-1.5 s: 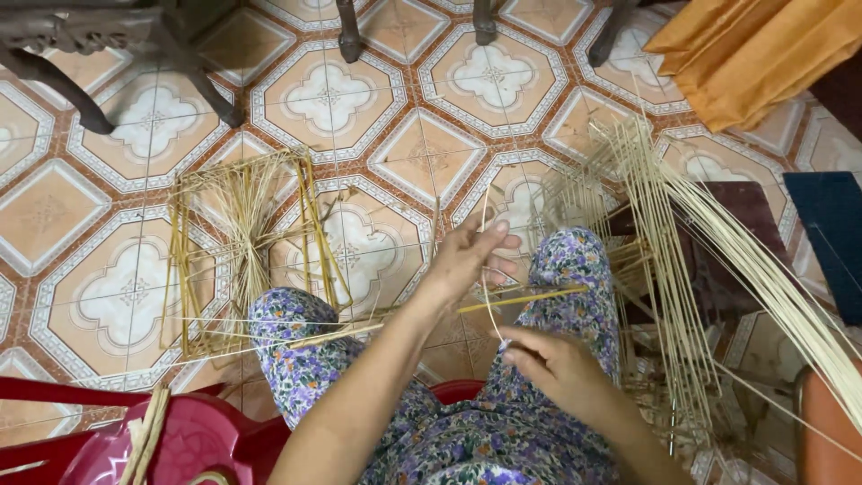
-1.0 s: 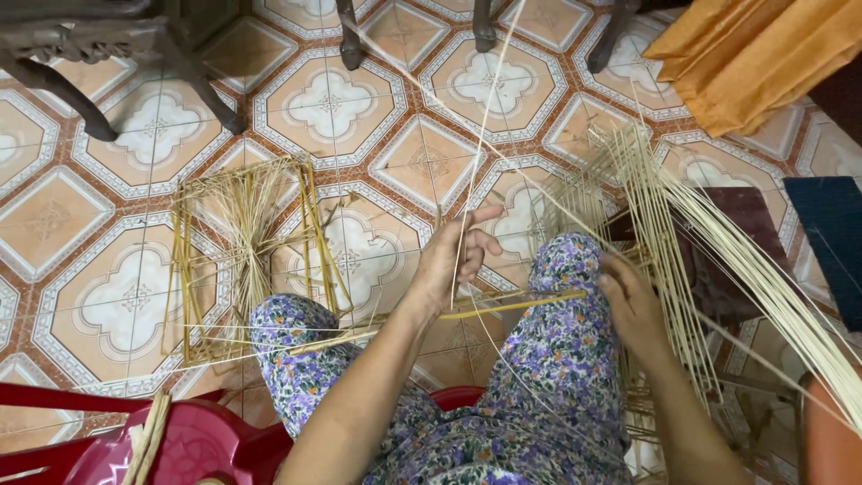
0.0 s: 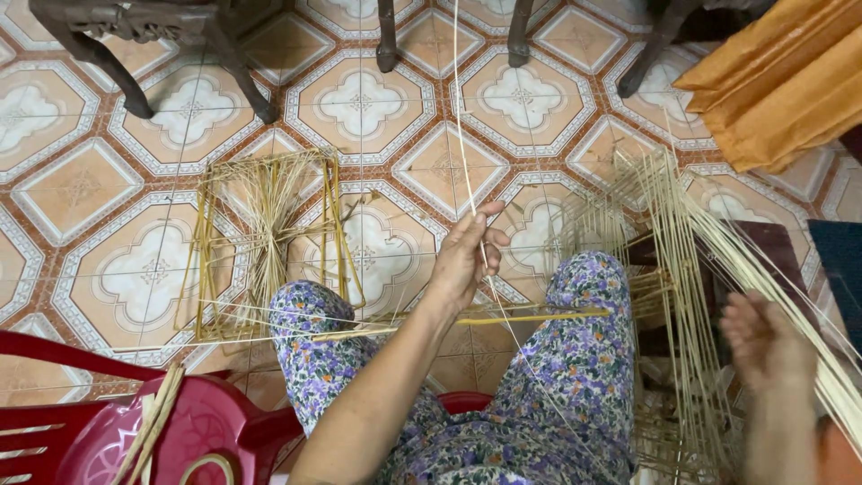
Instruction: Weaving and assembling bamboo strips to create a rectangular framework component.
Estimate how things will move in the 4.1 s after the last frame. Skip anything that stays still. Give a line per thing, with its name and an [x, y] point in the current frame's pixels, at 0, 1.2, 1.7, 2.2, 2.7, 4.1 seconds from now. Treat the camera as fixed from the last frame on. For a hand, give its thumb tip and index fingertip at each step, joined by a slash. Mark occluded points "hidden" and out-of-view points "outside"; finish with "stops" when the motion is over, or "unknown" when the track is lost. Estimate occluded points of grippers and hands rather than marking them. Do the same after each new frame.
long thin pale bamboo strip: [498, 303] [497, 333] [482, 407] [420, 398] [426, 399] [516, 398]
left hand: [480, 215]/[500, 207] [444, 228]/[466, 225] [499, 248]/[517, 258] [501, 268]/[506, 266] [470, 258]/[476, 256] [520, 305]/[534, 305]
right hand: [775, 306]/[746, 296] [726, 292]/[728, 277] [551, 260]/[546, 237] [561, 236]/[564, 196] [709, 198]/[702, 188] [555, 173]/[545, 175]

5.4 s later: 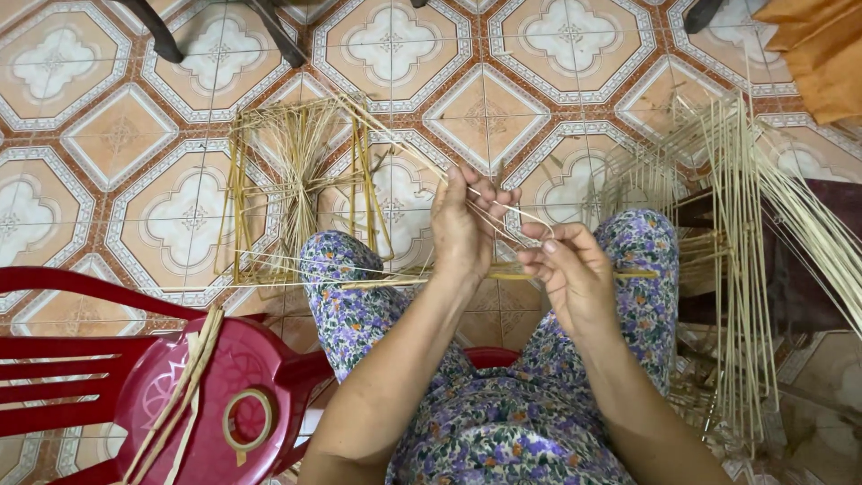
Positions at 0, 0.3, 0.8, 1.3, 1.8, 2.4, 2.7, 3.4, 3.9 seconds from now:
long thin pale bamboo strip: [550, 237] [578, 235] [567, 207] [505, 257] [505, 249] [499, 255] [490, 256] [499, 262] [498, 269]
left hand: [447, 170]/[474, 180] [475, 168]/[505, 175] [508, 222]/[512, 212] [501, 254]/[491, 241] [494, 260]/[508, 252] [489, 247]/[489, 240] [491, 248]/[480, 240] [477, 284]/[489, 255] [480, 277]/[471, 271]
right hand: [549, 242]/[547, 237] [576, 233]/[579, 230] [655, 206]/[662, 206] unknown

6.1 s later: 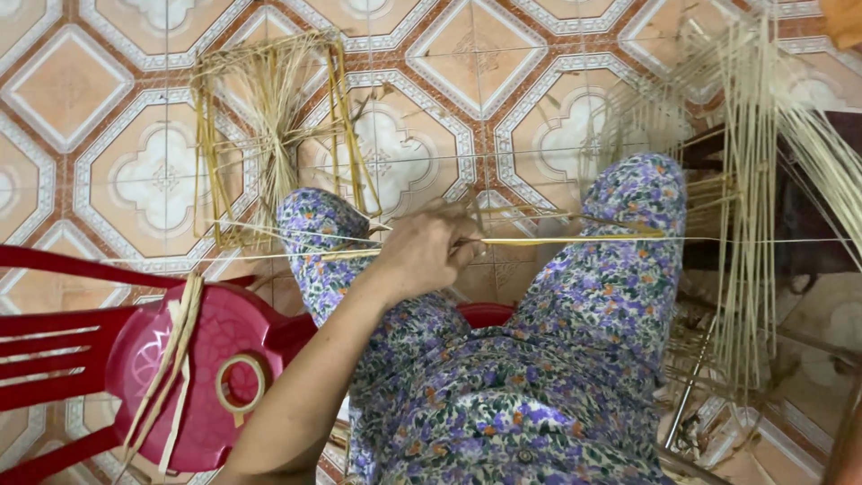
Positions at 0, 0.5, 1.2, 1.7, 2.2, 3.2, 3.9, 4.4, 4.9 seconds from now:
short flat binding strip: [474, 205] [478, 205] [500, 210] [506, 194] [504, 204] [498, 224] [495, 256] [501, 197] [508, 253]
left hand: [476, 248]/[471, 245] [465, 247]/[473, 244] [485, 251]/[478, 232] [481, 236]/[482, 227] [474, 252]/[476, 235] [488, 242]/[487, 236] [476, 254]/[488, 237] [499, 235]/[491, 233] [491, 239]/[493, 239]
right hand: [761, 276]/[745, 254] [482, 270]/[485, 246] [542, 198]/[515, 195] [541, 241]/[530, 223] [533, 227]/[522, 217] [550, 224]/[517, 228] [497, 269]/[497, 260] [548, 231]/[528, 249] [510, 257]/[507, 244]

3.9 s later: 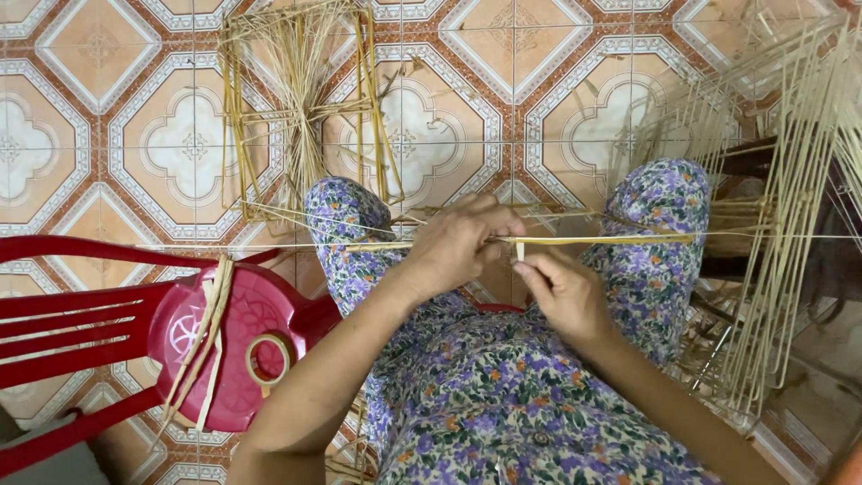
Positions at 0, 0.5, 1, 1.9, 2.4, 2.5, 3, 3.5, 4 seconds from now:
long thin pale bamboo strip: [520, 238] [520, 238] [523, 238] [524, 240] [523, 241] [526, 241] [535, 245] [534, 243] [549, 239]
short flat binding strip: [520, 252] [532, 192] [532, 248] [544, 257] [536, 231] [534, 225] [549, 232] [541, 268] [540, 259]
left hand: [501, 252]/[515, 235] [527, 233]/[518, 229] [517, 236]/[519, 234] [507, 235]/[516, 238] [528, 256]/[523, 236] [530, 242]/[521, 235] [530, 239]/[525, 236] [540, 226]/[537, 226] [573, 240]/[563, 243]
right hand: [520, 266]/[521, 256] [580, 232]/[556, 250] [533, 252]/[532, 238] [553, 252]/[547, 236] [535, 240]/[539, 228] [538, 214]/[537, 203] [542, 273]/[543, 244] [547, 269]/[537, 266] [555, 275]/[544, 276]

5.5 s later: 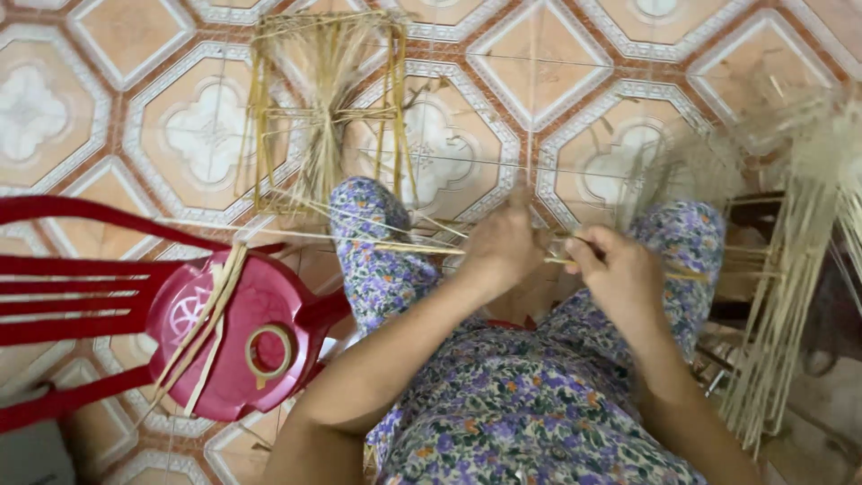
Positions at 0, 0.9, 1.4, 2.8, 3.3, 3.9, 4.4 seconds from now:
long thin pale bamboo strip: [550, 253] [556, 262] [565, 265] [593, 239] [587, 237] [593, 265] [593, 265]
long flat tan fiber strip: [209, 323] [198, 328] [198, 295] [609, 251] [580, 278] [574, 277] [587, 246]
left hand: [542, 232]/[522, 187] [238, 294]/[217, 293] [203, 281]/[199, 286] [583, 268]/[583, 254] [571, 267]/[580, 258] [598, 237]/[595, 224] [577, 216]/[582, 219]
right hand: [570, 242]/[572, 240] [581, 249]/[579, 249] [593, 246]/[591, 242] [622, 251]/[615, 232] [614, 247]/[608, 230] [614, 237]/[610, 226] [661, 207]/[646, 212]

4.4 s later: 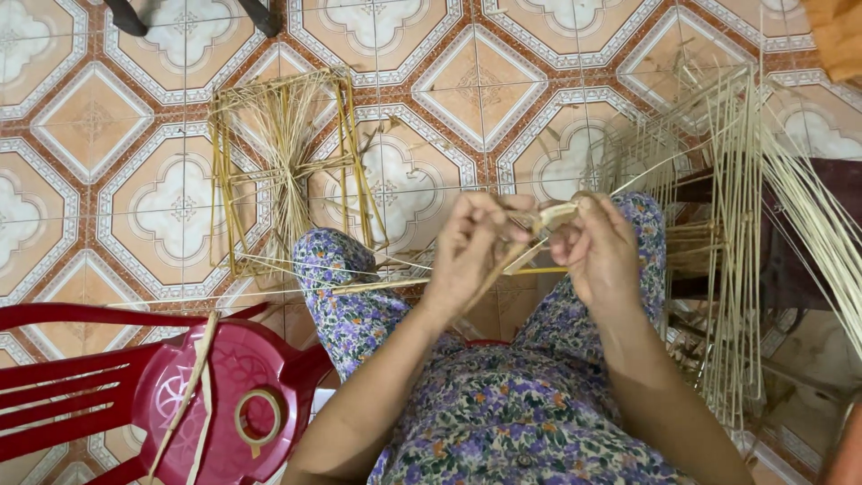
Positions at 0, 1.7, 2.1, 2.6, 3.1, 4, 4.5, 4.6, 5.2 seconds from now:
long thin pale bamboo strip: [515, 267] [525, 253] [510, 241] [505, 230] [505, 227] [496, 244] [506, 258] stops
long flat tan fiber strip: [519, 245] hidden [569, 254] [540, 246] [531, 253] [547, 255] [532, 265] [531, 267] [526, 272]
left hand: [506, 219]/[509, 221] [524, 265]/[518, 253] [511, 254]/[504, 245] [503, 250]/[501, 237] [498, 241]/[496, 227] [508, 266]/[506, 257] [510, 274]/[506, 258] [505, 273]/[503, 256] [515, 277]/[504, 260]

